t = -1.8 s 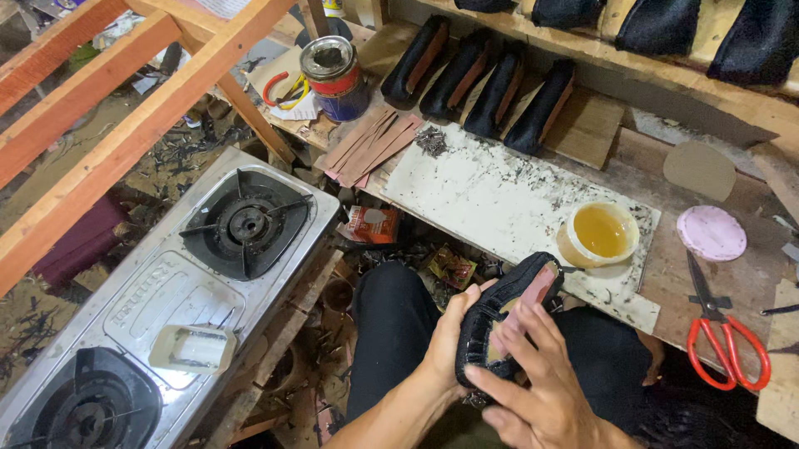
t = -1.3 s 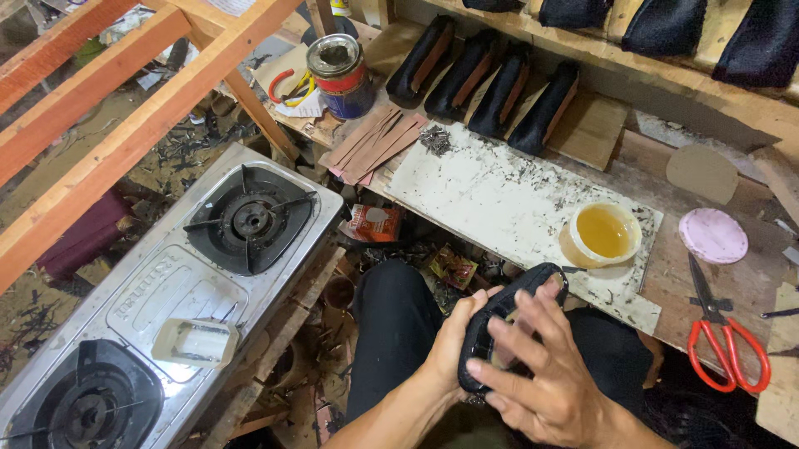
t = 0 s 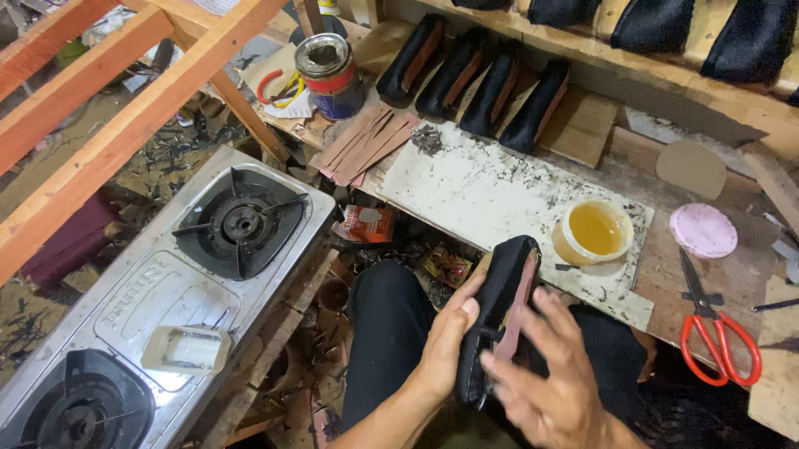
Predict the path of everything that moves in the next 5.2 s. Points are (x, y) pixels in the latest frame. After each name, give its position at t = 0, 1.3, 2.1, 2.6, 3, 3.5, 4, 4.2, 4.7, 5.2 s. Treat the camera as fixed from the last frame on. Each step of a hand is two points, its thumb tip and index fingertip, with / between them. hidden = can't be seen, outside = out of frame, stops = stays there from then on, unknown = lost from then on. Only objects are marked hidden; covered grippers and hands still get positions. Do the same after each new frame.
black shoe on a wooden last with pink sole strip: (498, 322) (482, 306) (488, 332) (478, 322) (438, 305) (481, 326) (448, 306) (452, 323) (493, 330) (496, 322)
left hand: (470, 302)/(489, 277) (472, 323)/(464, 278) (476, 335)/(483, 272) (459, 292)/(474, 254) (409, 282)/(436, 278) (452, 308)/(486, 287) (414, 299)/(456, 303) (411, 317)/(442, 306) (452, 318)/(493, 303) (462, 313)/(496, 288)
right hand: (497, 385)/(485, 361) (490, 362)/(517, 270) (531, 313)/(519, 275) (505, 313)/(492, 290) (566, 261)/(592, 222) (534, 319)/(518, 283) (550, 273)/(556, 246) (571, 261)/(595, 225) (588, 300)/(546, 279) (523, 349)/(509, 318)

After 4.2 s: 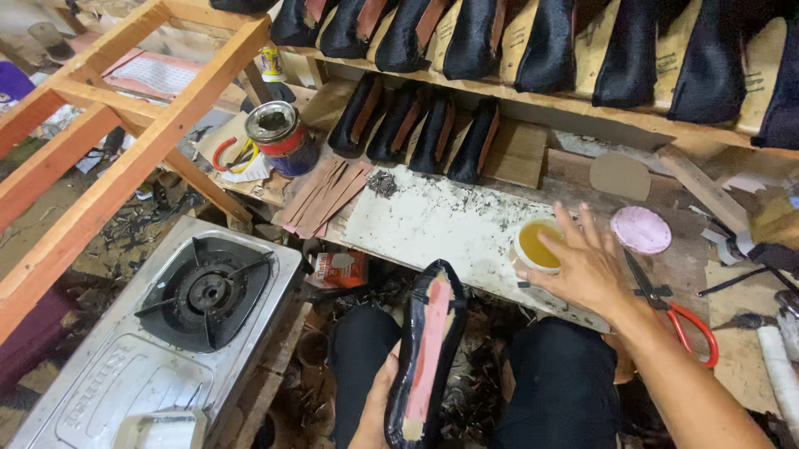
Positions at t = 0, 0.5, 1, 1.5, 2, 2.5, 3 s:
black shoe on a wooden last with pink sole strip: (427, 355) (461, 355) (461, 347) (468, 358) (449, 334) (454, 333) (477, 311)
left hand: (386, 357)/(416, 340) (419, 351)/(460, 329) (426, 344)/(459, 315) (436, 372)/(455, 326) (421, 330)/(440, 303) (410, 339)/(444, 307) (415, 318)/(437, 302)
right hand: (525, 277)/(541, 240) (537, 312)/(501, 298) (488, 369)/(472, 342) (509, 325)/(504, 290) (458, 418)/(446, 385) (537, 328)/(525, 288) (572, 294)/(531, 256)

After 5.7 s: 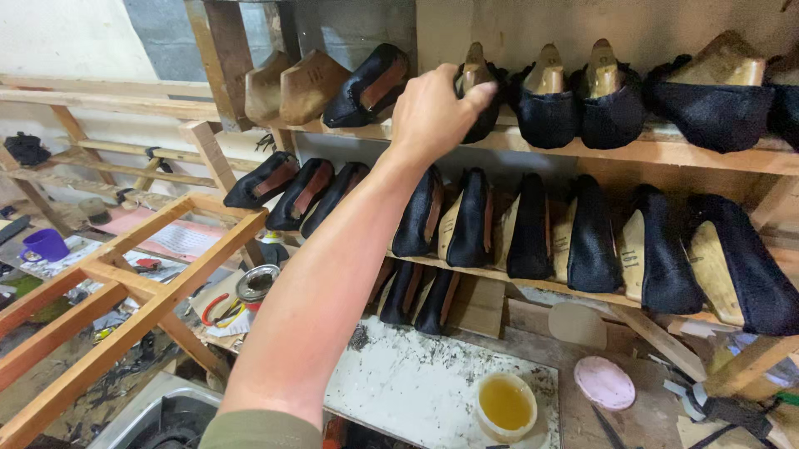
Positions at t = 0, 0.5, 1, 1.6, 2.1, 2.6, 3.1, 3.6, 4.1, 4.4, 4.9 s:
black shoe on a wooden last with pink sole strip: (477, 94) (438, 92) (443, 139) outside outside outside outside outside outside outside outside
left hand: (492, 82)/(456, 77) (403, 116)/(416, 116) (399, 232)/(400, 188) outside outside outside outside outside outside outside outside

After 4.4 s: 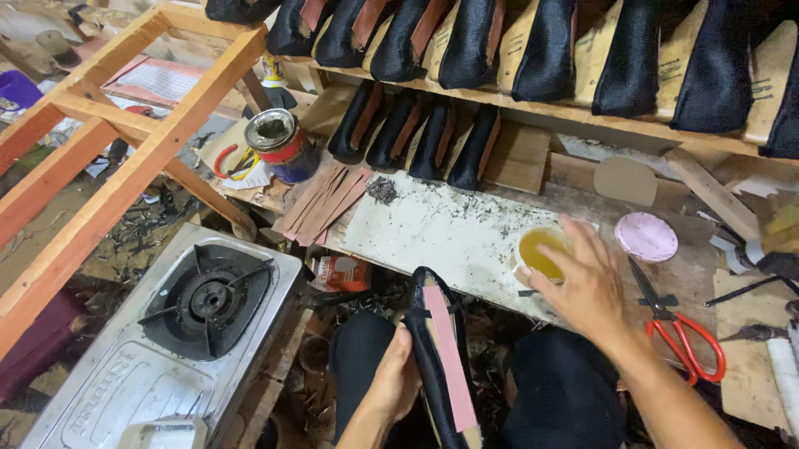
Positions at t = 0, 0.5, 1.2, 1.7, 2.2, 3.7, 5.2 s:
black shoe on a wooden last with pink sole strip: (442, 362) (460, 361) (468, 364) (473, 366) (460, 357) (462, 369) (449, 362)
left hand: (406, 333)/(428, 310) (431, 360)/(443, 307) (443, 363)/(456, 311) (446, 380)/(458, 319) (422, 334)/(441, 310) (436, 376)/(455, 334) (415, 365)/(441, 331)
right hand: (523, 279)/(538, 250) (521, 311)/(517, 304) (483, 363)/(466, 344) (509, 327)/(494, 304) (494, 326)/(489, 306) (482, 346)/(467, 323) (515, 330)/(510, 322)

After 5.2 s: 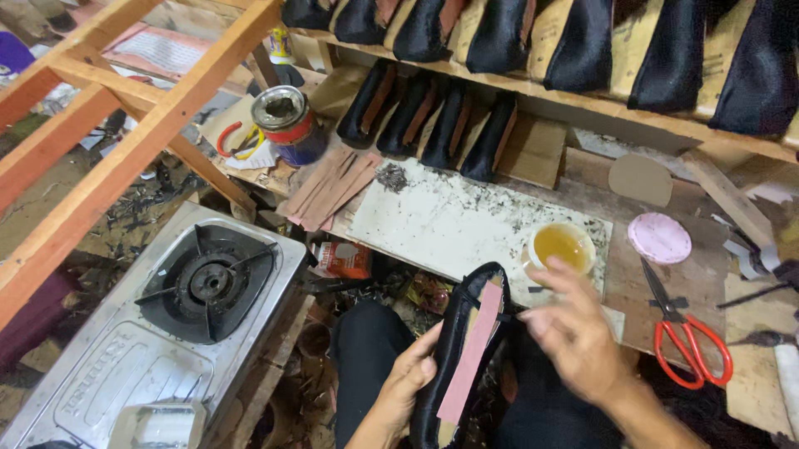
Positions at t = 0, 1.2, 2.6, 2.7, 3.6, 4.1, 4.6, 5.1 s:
black shoe on a wooden last with pink sole strip: (463, 358) (480, 365) (481, 354) (486, 361) (460, 346) (476, 330) (478, 334) (476, 342)
left hand: (430, 360)/(453, 325) (448, 376)/(464, 332) (451, 363)/(462, 318) (454, 372)/(467, 324) (430, 351)/(444, 309) (447, 341)/(456, 299) (450, 336)/(462, 301) (442, 331)/(466, 307)
right hand: (533, 328)/(526, 320) (512, 364)/(500, 338) (489, 400)/(472, 378) (498, 383)/(482, 362) (551, 272)/(563, 258) (480, 412)/(464, 377) (479, 421)/(461, 395) (544, 275)/(558, 248)

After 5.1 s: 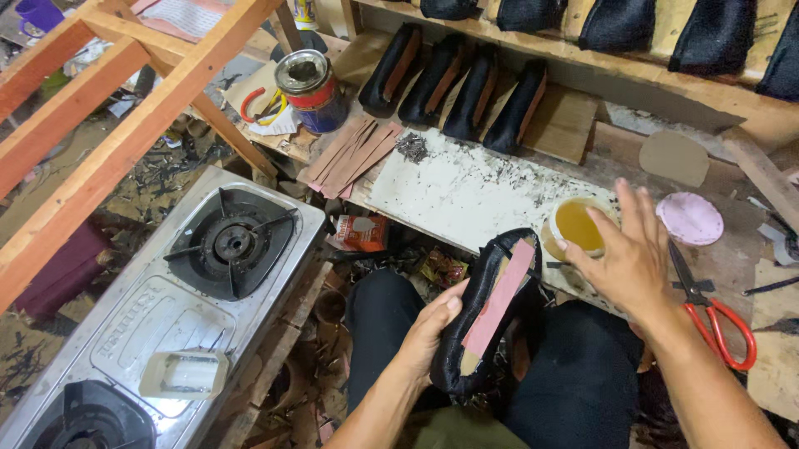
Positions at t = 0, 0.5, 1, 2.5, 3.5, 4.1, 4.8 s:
black shoe on a wooden last with pink sole strip: (491, 312) (492, 308) (500, 312) (504, 323) (505, 352) (501, 339) (497, 337)
left hand: (457, 298)/(483, 279) (464, 299)/(484, 275) (475, 301)/(496, 279) (473, 304)/(491, 298) (480, 319)/(498, 331) (480, 322)/(497, 308) (474, 328)/(488, 298)
right hand: (566, 251)/(582, 225) (525, 331)/(517, 315) (493, 384)/(474, 358) (480, 394)/(459, 361) (481, 411)/(462, 392) (484, 415)/(467, 391) (495, 390)/(486, 366)

